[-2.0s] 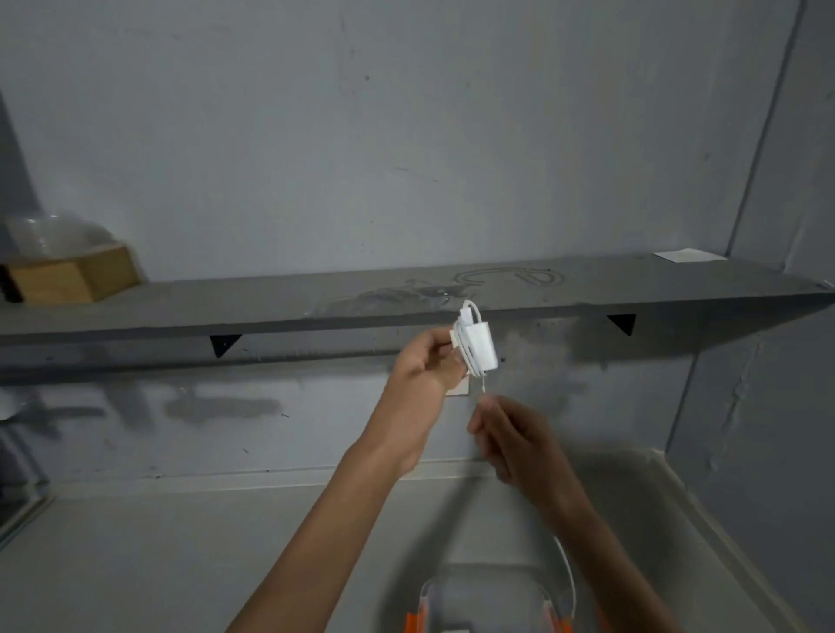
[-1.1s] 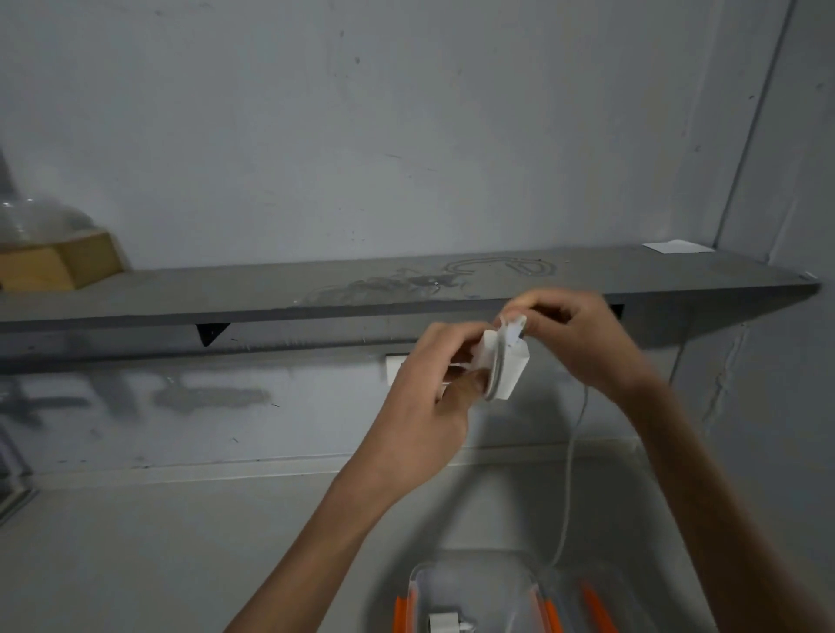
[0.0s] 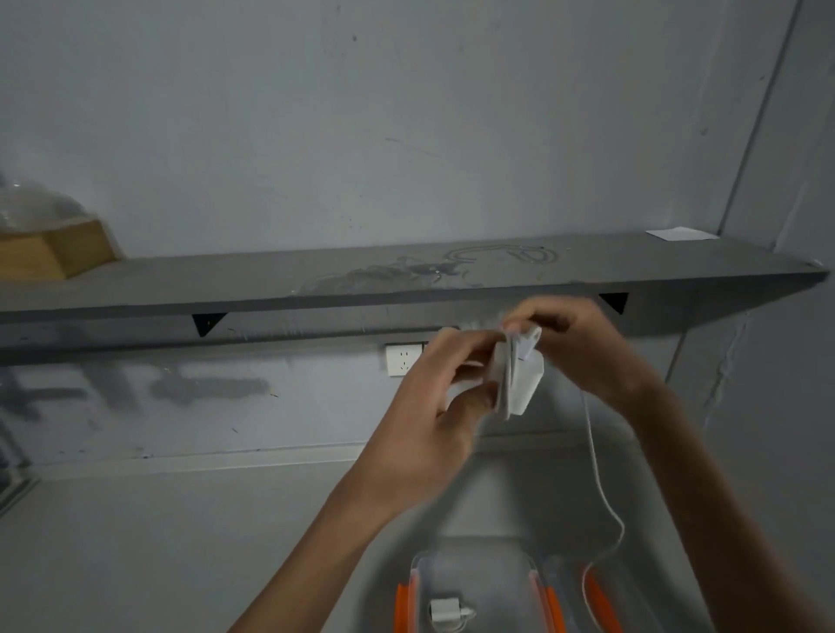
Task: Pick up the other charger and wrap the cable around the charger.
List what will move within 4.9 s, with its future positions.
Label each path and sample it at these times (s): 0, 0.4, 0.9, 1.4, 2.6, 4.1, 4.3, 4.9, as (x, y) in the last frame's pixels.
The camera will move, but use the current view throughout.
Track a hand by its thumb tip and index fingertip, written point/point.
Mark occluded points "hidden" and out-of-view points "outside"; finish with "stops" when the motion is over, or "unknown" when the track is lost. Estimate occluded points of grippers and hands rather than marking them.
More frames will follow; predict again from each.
white charger with cable: (518, 375) (451, 349) (454, 356) (471, 384) (468, 367) (473, 444) (476, 440) (454, 439)
left hand: (496, 382)/(516, 342) (442, 349)/(449, 337) (442, 354)/(448, 347) (455, 396)/(476, 375) (451, 375)/(463, 352) (455, 447)/(475, 419) (462, 440)/(480, 419) (453, 452)/(476, 446)
right hand: (498, 333)/(496, 339) (467, 404)/(456, 427) (475, 450)/(460, 449) (512, 422)/(508, 427) (513, 390)/(506, 402) (489, 388)/(490, 388) (486, 382)/(482, 388) (467, 420)/(449, 430)

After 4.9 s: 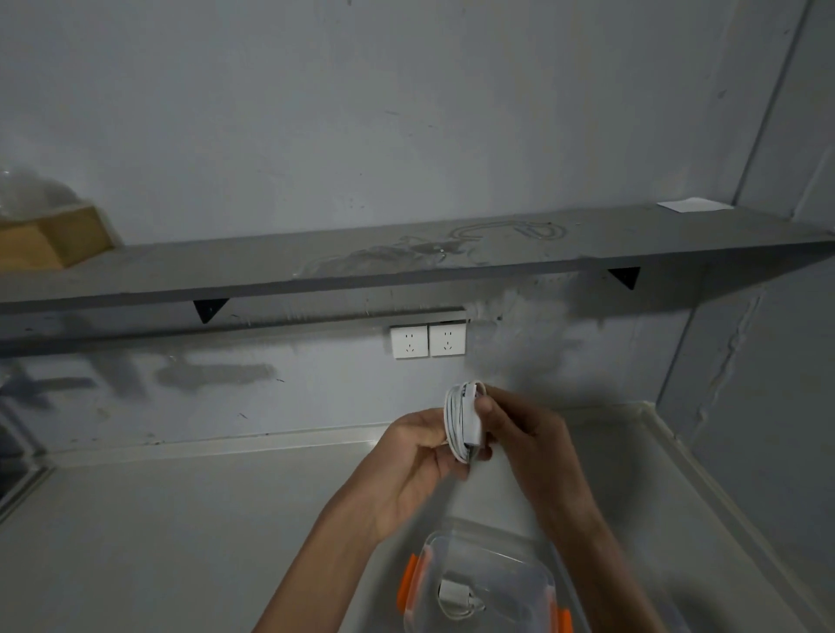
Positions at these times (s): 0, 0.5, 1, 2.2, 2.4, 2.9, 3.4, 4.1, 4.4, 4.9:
white charger with cable: (465, 420) (454, 394) (464, 394) (470, 407) (468, 406) (479, 411) (484, 398) (476, 406) (448, 412) (420, 405)
left hand: (464, 433)/(487, 426) (441, 377)/(462, 365) (441, 369)/(470, 373) (461, 393)/(467, 380) (455, 389)/(465, 382) (459, 384)/(484, 385) (478, 383)/(499, 370) (499, 413)/(489, 379) (479, 424)/(451, 380) (427, 410)/(416, 382)
right hand: (477, 401)/(459, 411) (483, 405)/(468, 369) (493, 388)/(485, 373) (489, 398)/(474, 394) (486, 394)/(470, 401) (503, 418)/(487, 398) (511, 406)/(494, 385) (513, 428)/(495, 402) (464, 420)/(461, 396) (444, 428)/(424, 369)

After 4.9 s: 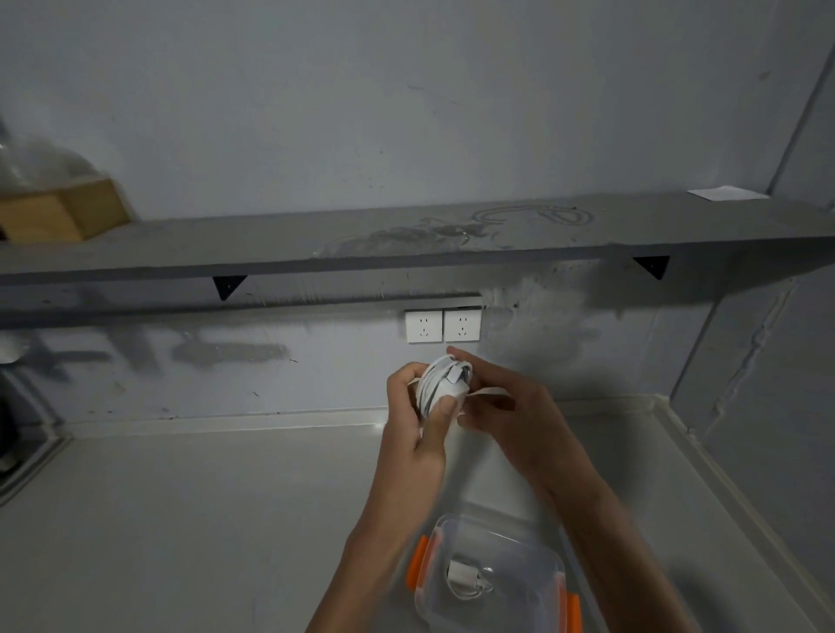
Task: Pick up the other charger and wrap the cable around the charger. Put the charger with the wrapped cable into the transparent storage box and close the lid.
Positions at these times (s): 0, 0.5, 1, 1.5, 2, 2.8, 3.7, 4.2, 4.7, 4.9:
white charger with cable: (445, 388) (391, 372) (435, 274) (446, 240) (452, 242) (451, 254) (519, 591) (510, 580) (487, 615) (487, 612)
left hand: (453, 393)/(443, 364) (385, 369)/(376, 345) (445, 252)/(444, 232) (459, 227)/(461, 199) (460, 224)/(471, 202) (451, 240)/(448, 215) (428, 572)/(432, 539) (421, 571)/(434, 538) (412, 617)/(412, 575) (410, 604)/(408, 563)
right hand: (467, 412)/(449, 352) (415, 369)/(418, 310) (477, 292)/(479, 262) (479, 249)/(508, 286) (463, 246)/(464, 300) (465, 275)/(470, 291) (524, 598)/(520, 595) (513, 584)/(513, 574) (496, 602)/(497, 599) (497, 590)/(491, 591)

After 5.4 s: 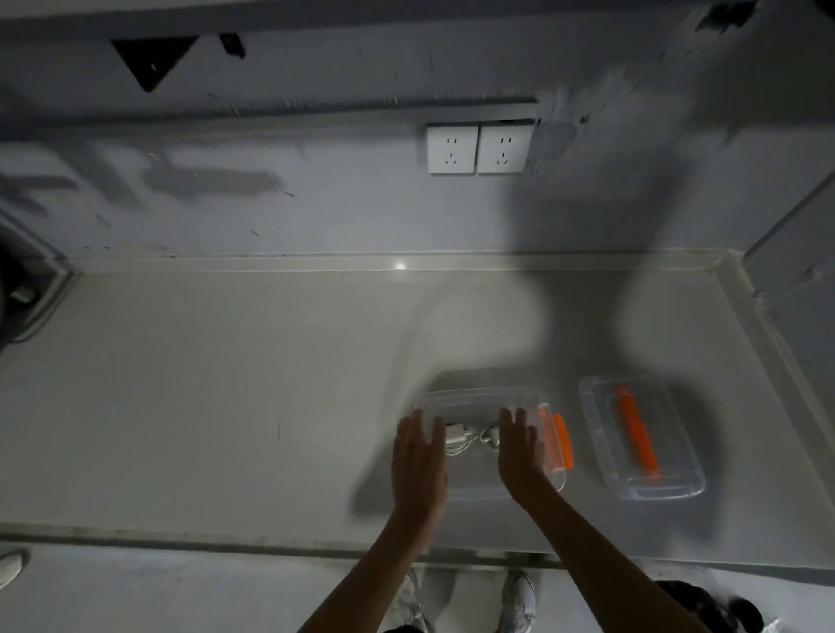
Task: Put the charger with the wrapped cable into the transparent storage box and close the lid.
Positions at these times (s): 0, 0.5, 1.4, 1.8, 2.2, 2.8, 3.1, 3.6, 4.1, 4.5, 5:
transparent lid with orange handle: (639, 435) (639, 435) (639, 435) (639, 435) (640, 433) (644, 398) (555, 382) (505, 447) (490, 439) (488, 434) (487, 433)
left hand: (428, 466)/(439, 439) (452, 470)/(458, 450) (419, 429)/(419, 406) (420, 454)/(426, 422) (595, 376)/(597, 366) (617, 356)/(596, 339) (487, 388)/(475, 374) (431, 481)/(422, 434) (421, 465)/(408, 421) (428, 462)/(412, 422) (477, 438)/(465, 403)
right hand: (509, 447)/(505, 408) (506, 456)/(508, 421) (561, 451)/(575, 431) (559, 473)/(565, 460) (663, 487)/(677, 503) (687, 451)/(713, 433) (620, 408)/(622, 408) (574, 459)/(577, 428) (560, 452)/(565, 421) (552, 451)/(562, 420) (495, 431)/(514, 394)

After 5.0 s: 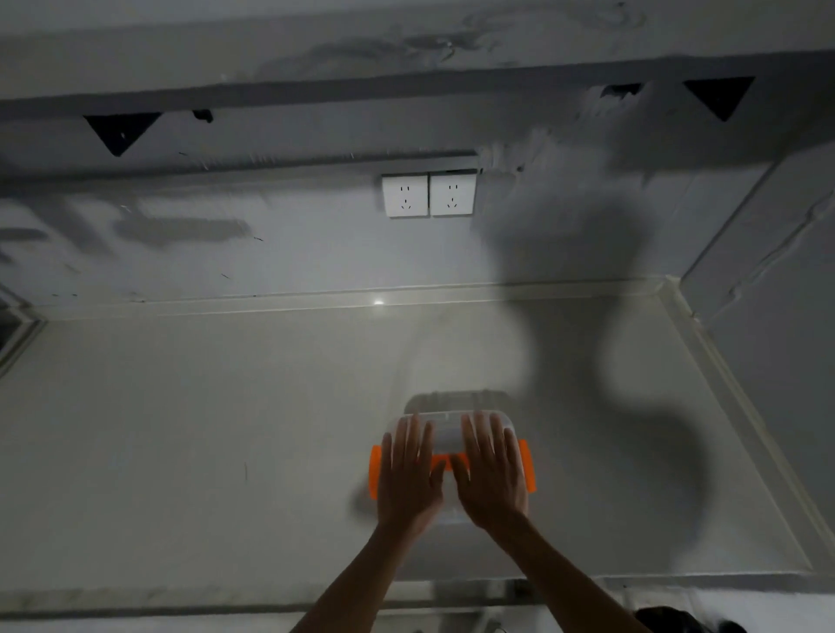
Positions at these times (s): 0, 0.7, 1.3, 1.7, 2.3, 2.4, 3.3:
transparent storage box with orange latches: (451, 472) (451, 472) (455, 471) (454, 474) (452, 475) (451, 473) (444, 364)
transparent lid with orange handle: (450, 461) (451, 457) (451, 459) (451, 461) (451, 460) (451, 460) (444, 356)
left hand: (439, 466)/(427, 432) (413, 464)/(364, 436) (392, 474)/(382, 447) (391, 478)/(380, 448) (394, 480)/(377, 452) (396, 474)/(380, 451) (421, 428)/(419, 394)
right hand: (456, 458)/(473, 421) (496, 460)/(543, 424) (500, 472)/(510, 461) (499, 464)/(510, 446) (510, 468)/(525, 439) (510, 467)/(524, 438) (467, 428)/(466, 398)

